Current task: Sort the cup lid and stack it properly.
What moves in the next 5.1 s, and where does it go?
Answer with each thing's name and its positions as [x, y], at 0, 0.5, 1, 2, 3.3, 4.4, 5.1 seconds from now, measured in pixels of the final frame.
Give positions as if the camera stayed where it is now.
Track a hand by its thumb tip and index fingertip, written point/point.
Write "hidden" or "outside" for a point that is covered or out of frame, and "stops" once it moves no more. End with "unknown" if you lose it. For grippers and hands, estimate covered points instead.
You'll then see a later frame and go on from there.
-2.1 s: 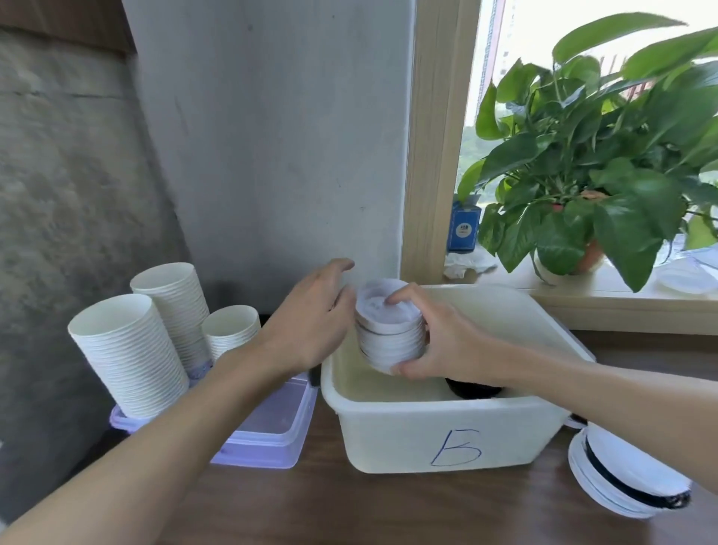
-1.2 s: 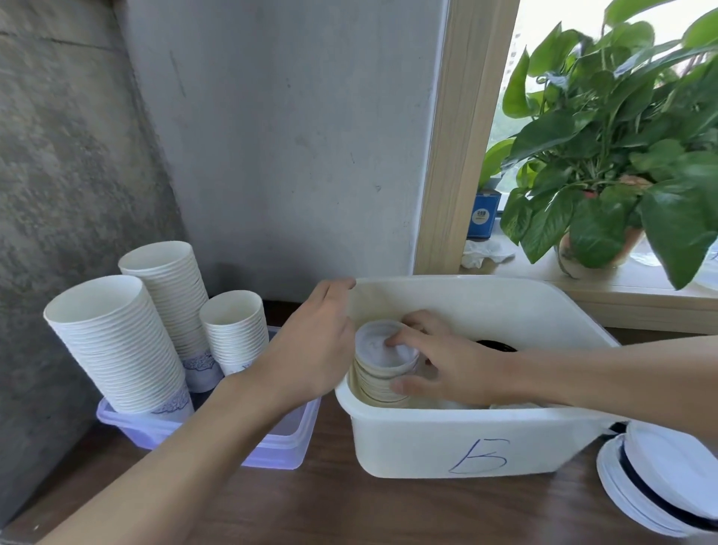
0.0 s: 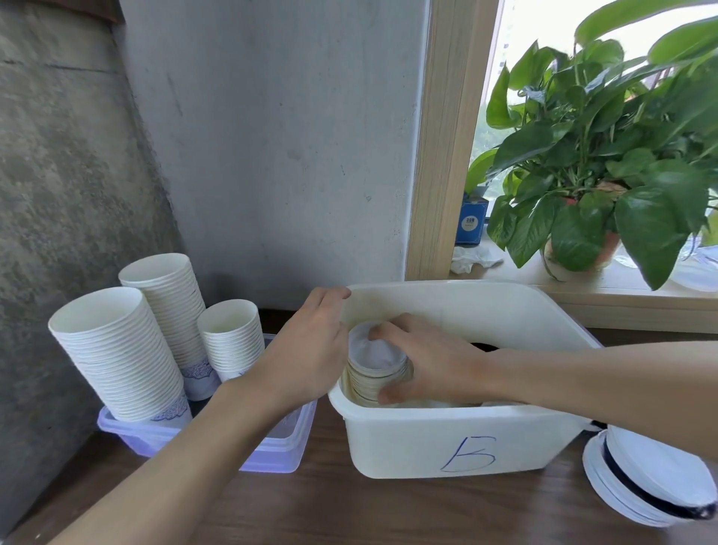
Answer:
stack of black cup lids: [485, 348] [485, 348] [485, 348] [469, 372] [496, 318] outside [415, 528]
left hand: [331, 317]/[347, 282] [340, 313]/[350, 283] [374, 303]/[381, 278] [453, 361]/[443, 340] [417, 318]/[434, 328] outside/[429, 501] [399, 497]/[400, 477]
right hand: [378, 395]/[365, 335] [380, 391]/[365, 329] [481, 349]/[471, 300] [465, 394]/[440, 340] [486, 358]/[461, 293] outside/[419, 454] [420, 515]/[410, 477]

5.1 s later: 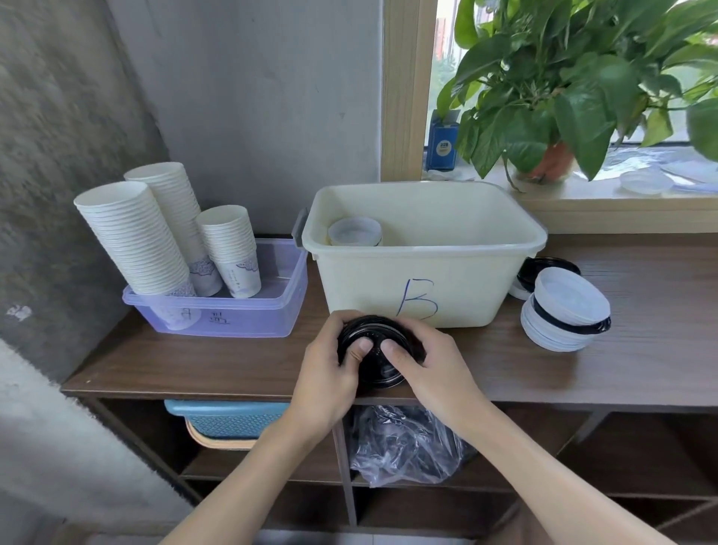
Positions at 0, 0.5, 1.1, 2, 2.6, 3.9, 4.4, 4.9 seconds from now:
stack of black cup lids: [379, 351] [378, 348] [368, 348] [369, 343] [373, 341] [347, 357] [377, 349] [378, 346]
left hand: [367, 334]/[368, 320] [379, 338]/[375, 313] [348, 337]/[357, 322] [351, 330]/[360, 321] [364, 331]/[360, 321] [331, 329]/[347, 324] [359, 330]/[366, 310] [369, 329]/[372, 321]
right hand: [382, 341]/[375, 319] [385, 341]/[384, 331] [379, 339]/[378, 329] [381, 339]/[383, 327] [380, 340]/[379, 316] [411, 326]/[426, 337] [381, 336]/[385, 316] [382, 342]/[384, 318]

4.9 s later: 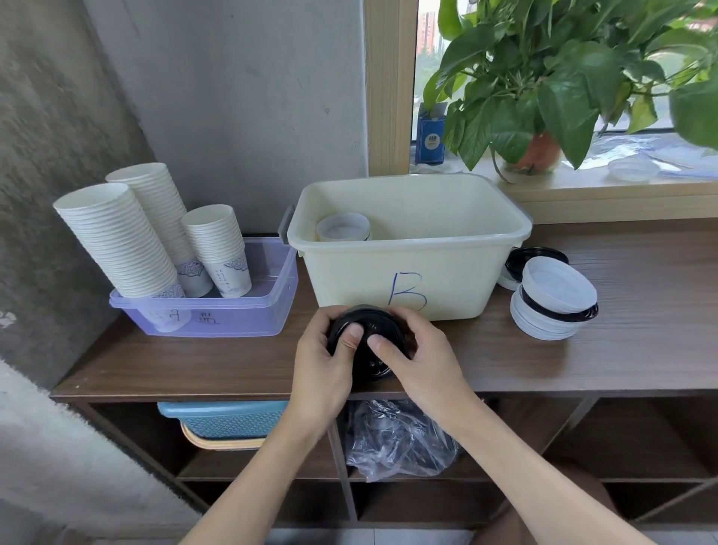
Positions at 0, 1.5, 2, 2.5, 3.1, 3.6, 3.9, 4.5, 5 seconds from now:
stack of black cup lids: [367, 340] [364, 335] [368, 334] [368, 340] [400, 331] [464, 333] [459, 334] stops
white cup lid: [560, 284] [560, 284] [560, 284] [560, 284] [560, 284] [567, 281] [579, 273] [668, 307] [657, 316]
black cup lid: [558, 315] [558, 315] [558, 315] [558, 315] [558, 315] [558, 315] [558, 315] [558, 315] [559, 292]
left hand: [357, 324]/[361, 316] [343, 333]/[348, 318] [365, 326]/[362, 304] [349, 326]/[355, 321] [405, 330]/[395, 308] [467, 335]/[457, 307] [461, 334]/[450, 308] stops
right hand: [372, 337]/[373, 313] [375, 333]/[369, 314] [378, 335]/[370, 316] [377, 329]/[370, 316] [429, 317]/[423, 307] [535, 299]/[556, 281] [541, 292]/[564, 275] [614, 309]/[639, 303] [585, 290]/[586, 303]

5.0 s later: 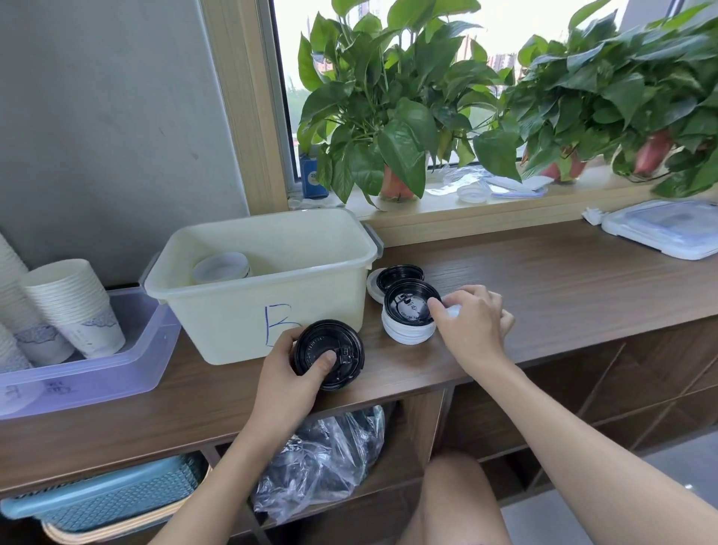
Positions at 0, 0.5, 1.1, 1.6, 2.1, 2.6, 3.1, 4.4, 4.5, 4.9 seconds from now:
stack of black cup lids: [328, 354] [320, 353] [306, 363] [311, 362] [316, 366] [309, 355] [311, 356] [315, 360] [317, 361] [312, 354]
black cup lid: [411, 302] [424, 293] [334, 348] hidden hidden hidden hidden hidden hidden hidden
left hand: [334, 355]/[320, 333] [329, 352]/[322, 337] [307, 352]/[309, 333] [306, 346]/[304, 328] [302, 356]/[307, 339] [290, 353]/[291, 331] [293, 354]/[297, 333] [303, 360]/[307, 342] [303, 361]/[307, 344] [302, 349]/[301, 334]
right hand: [432, 298]/[436, 308] [455, 283]/[454, 295] [355, 346]/[354, 345] [321, 344]/[315, 331] [324, 358]/[321, 342] [315, 360]/[314, 337] [317, 359]/[317, 335] [325, 358]/[323, 338] [326, 359]/[323, 338] [316, 359]/[317, 332]

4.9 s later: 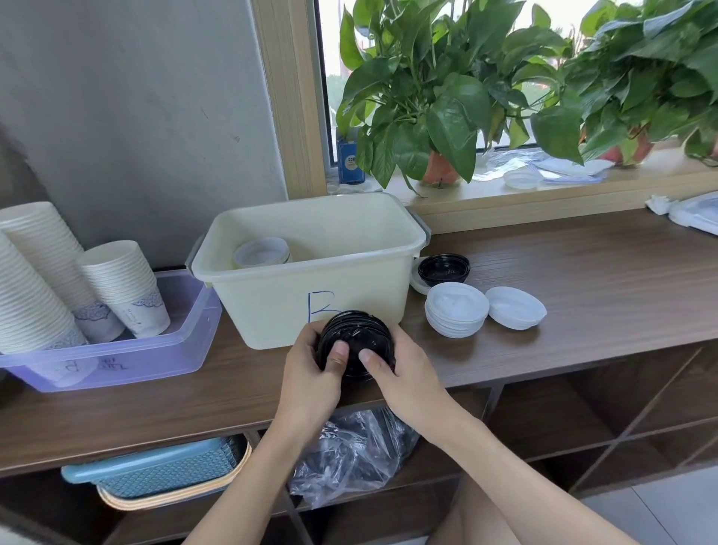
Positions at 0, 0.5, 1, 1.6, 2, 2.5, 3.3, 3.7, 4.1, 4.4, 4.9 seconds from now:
stack of black cup lids: [355, 344] [353, 350] [356, 347] [372, 342] [372, 342] [373, 342] [322, 359] [314, 352] [318, 358] [309, 354] [321, 352]
black cup lid: [443, 270] [443, 270] [443, 270] [441, 269] [441, 267] [479, 266] [353, 331] [339, 327] [337, 325] [332, 325] [325, 318]
left hand: [344, 338]/[343, 322] [339, 344]/[338, 331] [343, 340]/[342, 327] [361, 333]/[364, 320] [364, 333]/[363, 321] [366, 333]/[366, 321] [318, 340]/[319, 326] [302, 335]/[311, 319] [303, 336]/[313, 325] [292, 335]/[303, 319] [301, 335]/[305, 321]
right hand: [359, 349]/[360, 321] [361, 341]/[361, 328] [364, 339]/[361, 328] [458, 255]/[449, 253] [456, 261]/[452, 273] [476, 278]/[493, 245] [349, 373]/[348, 315] [328, 369]/[339, 314] [320, 371]/[331, 319] [309, 389]/[325, 313] [328, 368]/[333, 319]

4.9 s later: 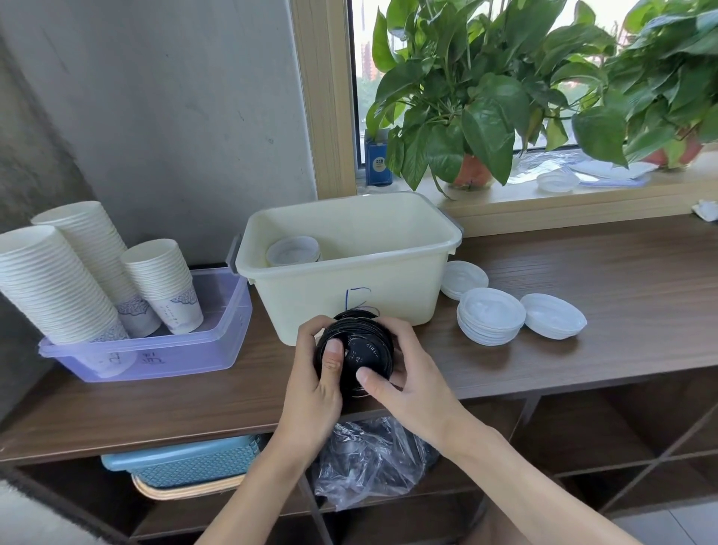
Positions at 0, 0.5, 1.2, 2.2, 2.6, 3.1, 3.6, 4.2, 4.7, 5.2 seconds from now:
stack of black cup lids: [355, 355] [359, 360] [345, 356] [345, 355] [347, 356] [341, 351] [346, 356] [343, 356] [343, 353] [329, 252]
left hand: [336, 337]/[339, 323] [350, 348]/[345, 332] [329, 347]/[331, 329] [331, 350]/[337, 321] [334, 355]/[337, 339] [330, 350]/[330, 329] [334, 358]/[336, 335] [328, 351]/[329, 328] [332, 343]/[336, 328] [321, 225]/[331, 231]
right hand: [361, 371]/[367, 321] [369, 352]/[365, 324] [356, 352]/[351, 328] [355, 355]/[351, 328] [359, 356]/[353, 330] [350, 357]/[348, 325] [355, 352]/[355, 330] [354, 357]/[354, 328] [342, 364]/[355, 310] [324, 300]/[323, 187]

